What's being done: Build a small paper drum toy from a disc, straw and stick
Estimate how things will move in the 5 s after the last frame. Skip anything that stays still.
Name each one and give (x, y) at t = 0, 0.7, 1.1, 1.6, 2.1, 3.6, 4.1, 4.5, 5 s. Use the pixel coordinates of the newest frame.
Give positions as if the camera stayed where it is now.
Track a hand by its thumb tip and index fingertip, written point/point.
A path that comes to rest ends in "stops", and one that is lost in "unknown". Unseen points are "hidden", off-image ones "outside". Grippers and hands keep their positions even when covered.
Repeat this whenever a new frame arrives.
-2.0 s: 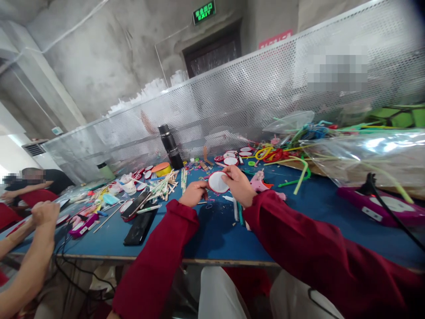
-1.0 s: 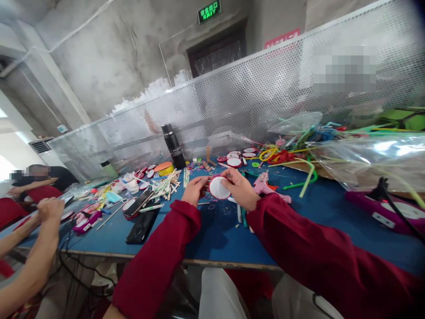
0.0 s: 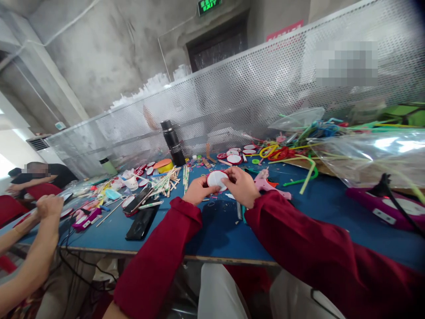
left hand: (222, 188)/(220, 181) (212, 177)/(211, 174) (212, 178)/(210, 179) (212, 180)/(211, 181) (219, 182)/(217, 175) (215, 180)/(214, 180) (221, 196)/(219, 176) (216, 196)/(215, 194) (210, 186)/(211, 187)

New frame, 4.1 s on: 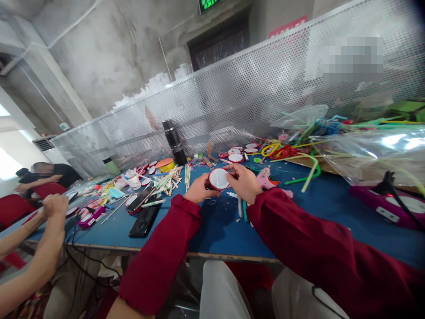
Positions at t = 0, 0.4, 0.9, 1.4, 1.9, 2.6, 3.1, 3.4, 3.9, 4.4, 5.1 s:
white paper drum with red rim: (219, 179) (223, 180) (222, 186) (222, 192) (223, 192) (229, 181) (227, 183) (225, 183) (220, 185) (218, 186) (228, 171)
left hand: (222, 195)/(220, 175) (217, 194)/(217, 192) (212, 184)/(212, 185) (217, 179)/(212, 176) (220, 184)/(214, 179) (213, 177)/(213, 176) (217, 180)/(216, 185) (214, 175)/(217, 170) (218, 186)/(217, 173) (221, 186)/(219, 185) (226, 185)/(223, 190)
right hand: (227, 175)/(224, 171) (229, 173)/(226, 172) (226, 177)/(224, 179) (224, 185)/(217, 183) (219, 183)/(216, 182) (230, 172)/(228, 173) (227, 174)/(225, 173) (225, 173)/(225, 176) (222, 177)/(222, 179) (224, 183)/(213, 173) (234, 169)/(231, 160)

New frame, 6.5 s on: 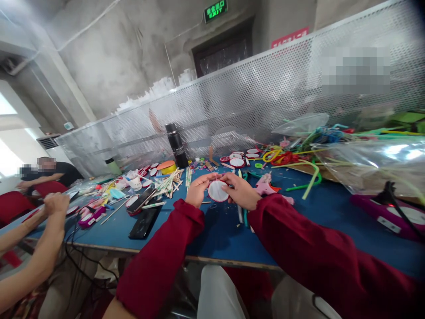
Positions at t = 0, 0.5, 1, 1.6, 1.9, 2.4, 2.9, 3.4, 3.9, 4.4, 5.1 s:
white paper drum with red rim: (218, 191) (218, 190) (217, 190) (224, 179) (225, 177) (221, 182) (216, 190) (216, 191) (217, 184) (226, 177) (225, 180)
left hand: (212, 180)/(218, 175) (209, 181)/(215, 175) (209, 183)/(215, 175) (213, 193)/(221, 192) (216, 195)/(222, 189) (216, 195)/(221, 187) (208, 181)/(212, 174) (218, 182)/(215, 182) (224, 195)/(220, 179) (209, 181)/(210, 180) (213, 189)/(214, 188)
right hand: (224, 187)/(220, 183) (223, 187)/(221, 182) (222, 188)/(219, 183) (228, 176)/(229, 171) (230, 174)/(230, 170) (226, 179)/(226, 175) (221, 186)/(219, 182) (222, 187)/(218, 183) (224, 181)/(224, 179) (233, 176)/(234, 175) (232, 178)/(232, 179)

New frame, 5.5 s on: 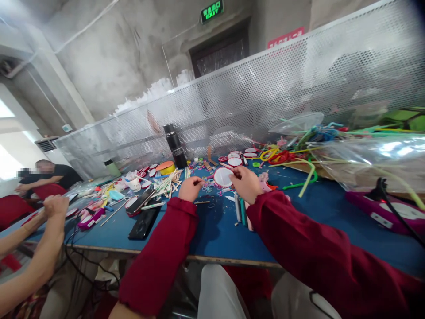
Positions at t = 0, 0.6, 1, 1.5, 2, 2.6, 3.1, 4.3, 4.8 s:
white paper drum with red rim: (224, 177) (222, 180) (222, 182) (215, 197) (218, 203) (221, 199) (220, 200) (221, 194) (222, 189)
left hand: (204, 183)/(205, 183) (208, 190)/(212, 185) (207, 186)/(208, 186) (212, 183)/(207, 184) (217, 187)/(211, 187) (216, 184)/(212, 186) (216, 183)/(210, 187) (211, 181)/(217, 178) (215, 187)/(217, 184)
right hand: (231, 175)/(231, 175) (229, 177)/(229, 177) (228, 179)/(227, 178) (220, 193)/(217, 189) (216, 194)/(213, 185) (217, 190)/(216, 188) (214, 191)/(216, 187) (217, 185)/(218, 186) (220, 179)/(221, 177)

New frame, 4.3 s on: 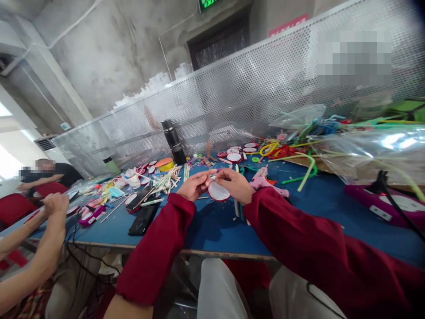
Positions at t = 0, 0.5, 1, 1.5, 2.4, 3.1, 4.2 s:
white paper drum with red rim: (219, 190) (220, 184) (218, 185) (218, 184) (217, 189) (215, 188) (224, 171)
left hand: (209, 176)/(215, 173) (213, 183)/(216, 179) (216, 185)/(216, 177) (217, 181)/(216, 174) (219, 187)/(216, 179) (218, 184)/(216, 179) (226, 187)/(229, 187)
right hand: (216, 180)/(217, 181) (218, 174)/(219, 173) (221, 176)/(217, 175) (222, 175)/(214, 172) (219, 182)/(214, 175) (219, 181)/(209, 175) (231, 167)/(228, 161)

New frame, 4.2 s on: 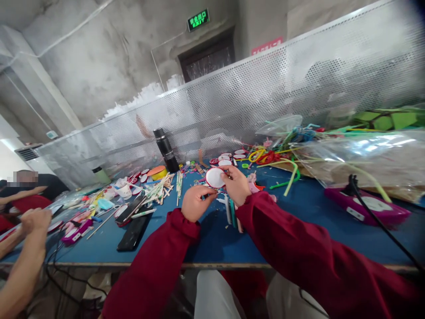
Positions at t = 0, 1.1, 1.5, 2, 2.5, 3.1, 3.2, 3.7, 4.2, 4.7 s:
white paper drum with red rim: (215, 178) (206, 192) (205, 194) (206, 195) (206, 194) (206, 196) (206, 196) (209, 187) (205, 184) (205, 188)
left hand: (217, 195)/(220, 195) (202, 186)/(206, 180) (194, 179)/(196, 171) (192, 179)/(195, 171) (195, 180)/(198, 177) (206, 183)/(206, 185) (206, 185)/(206, 185) (216, 201)/(209, 175) (214, 198)/(203, 172) (215, 203)/(205, 174)
right hand: (222, 175)/(218, 169) (211, 186)/(205, 178) (210, 188)/(206, 180) (209, 189)/(206, 187) (210, 187)/(207, 178) (209, 189)/(206, 180) (209, 190)/(205, 180) (214, 182)/(212, 176) (213, 181)/(209, 179) (212, 181)/(209, 181)

